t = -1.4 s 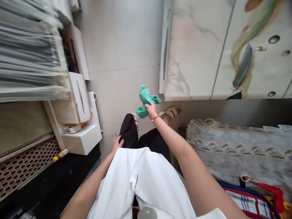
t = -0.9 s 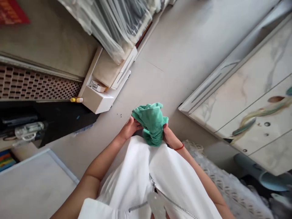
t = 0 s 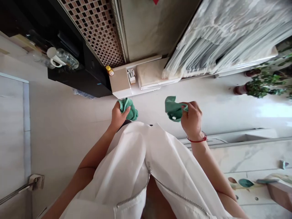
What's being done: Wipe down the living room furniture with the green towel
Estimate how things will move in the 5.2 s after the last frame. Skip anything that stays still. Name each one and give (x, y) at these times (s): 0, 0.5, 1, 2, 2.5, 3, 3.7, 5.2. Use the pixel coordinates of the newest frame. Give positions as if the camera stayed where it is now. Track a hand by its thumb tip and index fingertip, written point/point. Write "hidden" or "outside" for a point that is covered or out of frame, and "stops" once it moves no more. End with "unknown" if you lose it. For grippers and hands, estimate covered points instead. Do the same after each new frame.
green towel: (175, 109) (153, 79) (129, 47) (147, 47) (126, 52) (123, 54) (99, 35) (123, 86)
green towel: (129, 109) (106, 68) (110, 42) hidden hidden outside outside hidden
left hand: (130, 105)/(126, 105) (108, 71)/(109, 66) (129, 52)/(129, 57) unknown

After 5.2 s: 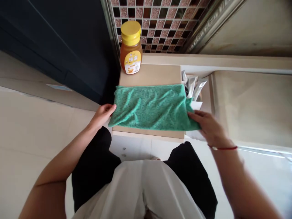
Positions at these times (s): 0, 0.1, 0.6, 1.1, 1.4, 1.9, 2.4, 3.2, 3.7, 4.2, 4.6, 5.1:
green towel: (153, 108) (155, 109) (131, 113) (172, 94) (165, 81) (121, 90) (128, 76) (154, 112) (168, 90) (125, 78) (119, 122) (159, 133)
honey bottle with yellow cap: (131, 52) (131, 52) (131, 52) (131, 48) (118, 74) (72, 164) (98, 176) (127, 192) (121, 168) (120, 177) (138, 203) (124, 186)
left hand: (118, 104)/(114, 109) (118, 105)/(112, 108) (114, 92)/(104, 77) (140, 61)/(124, 46) unknown
right hand: (184, 110)/(188, 114) (184, 102)/(186, 105) (120, 121)/(111, 109) (170, 91)/(171, 80) (152, 74)/(161, 68) (111, 97)/(107, 91) (123, 77)/(116, 68) (150, 117)/(142, 107) (163, 83)/(168, 73) (114, 79)/(114, 76) (109, 141)/(108, 136) (154, 144)/(146, 146)

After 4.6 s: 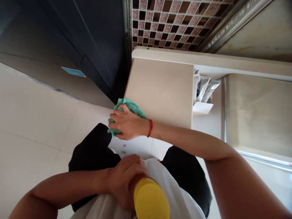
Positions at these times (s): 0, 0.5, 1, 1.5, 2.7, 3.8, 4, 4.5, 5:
green towel: (127, 114) (168, 129) (138, 122) (216, 97) (174, 54) outside outside (263, 108) outside
honey bottle with yellow cap: (147, 195) (132, 176) (151, 200) (143, 196) (156, 156) (179, 161) (184, 166) (202, 178) (215, 143)
left hand: (147, 207)/(148, 177) (132, 184)/(133, 162) (151, 205)/(151, 178) (143, 203)/(144, 177) (162, 171)/(156, 145) (184, 169)/(178, 150) (189, 175)/(184, 157) (204, 189)/(205, 169) (214, 147)/(211, 123)
right hand: (116, 131)/(115, 127) (162, 139)/(152, 142) (141, 132)/(125, 132) (214, 101)/(200, 87) (182, 59)/(173, 61) outside outside (276, 124)/(248, 120) outside

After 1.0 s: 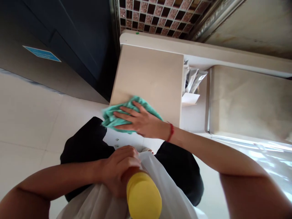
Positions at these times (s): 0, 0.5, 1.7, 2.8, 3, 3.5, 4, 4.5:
green towel: (128, 114) (204, 84) (165, 39) outside outside (240, 96) outside (234, 177)
honey bottle with yellow cap: (141, 191) (134, 187) (143, 147) (164, 150) (169, 153) (183, 161) (195, 125) (159, 24)
left hand: (141, 195)/(141, 169) (133, 195)/(133, 170) (152, 161)/(146, 136) (172, 156)/(167, 140) (177, 161)/(173, 145) (190, 172)/(191, 155) (202, 134)/(200, 109) (177, 42)/(145, 11)
right hand: (131, 124)/(114, 125) (202, 89)/(189, 74) (172, 46)/(164, 47) outside outside/(291, 77) (250, 109)/(228, 107) outside (245, 169)/(223, 162)

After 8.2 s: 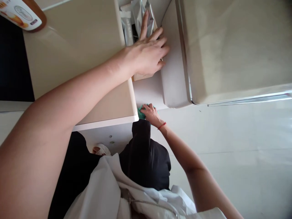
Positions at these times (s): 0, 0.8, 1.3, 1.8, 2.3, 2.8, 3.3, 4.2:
green towel: (142, 113) (175, 110) (170, 114) (130, 119) (59, 155) (48, 172) outside outside
open cardboard box of sachets: (139, 37) (142, 42) (144, 40) stops
right hand: (147, 115)/(141, 116) (187, 112)/(177, 109) (179, 110)/(179, 106) (108, 118)/(113, 114) (63, 148)/(58, 145) unknown

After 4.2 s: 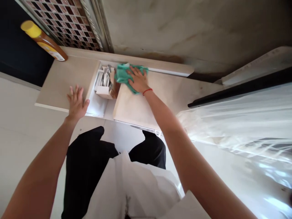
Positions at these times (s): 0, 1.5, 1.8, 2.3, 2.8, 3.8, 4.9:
green towel: (129, 77) (210, 97) (167, 94) (202, 116) (120, 100) (138, 105) (116, 118)
left hand: (89, 98)/(82, 89) (90, 101)/(86, 90) (87, 100)/(84, 89) (90, 103)/(88, 93) (89, 101)/(86, 91) (89, 101)/(87, 92) (87, 104)/(89, 93)
right hand: (129, 79)/(127, 71) (206, 100)/(199, 93) (156, 100)/(158, 91) (199, 118)/(198, 108) (119, 113)/(117, 102) (133, 118)/(133, 108) (116, 127)/(108, 125)

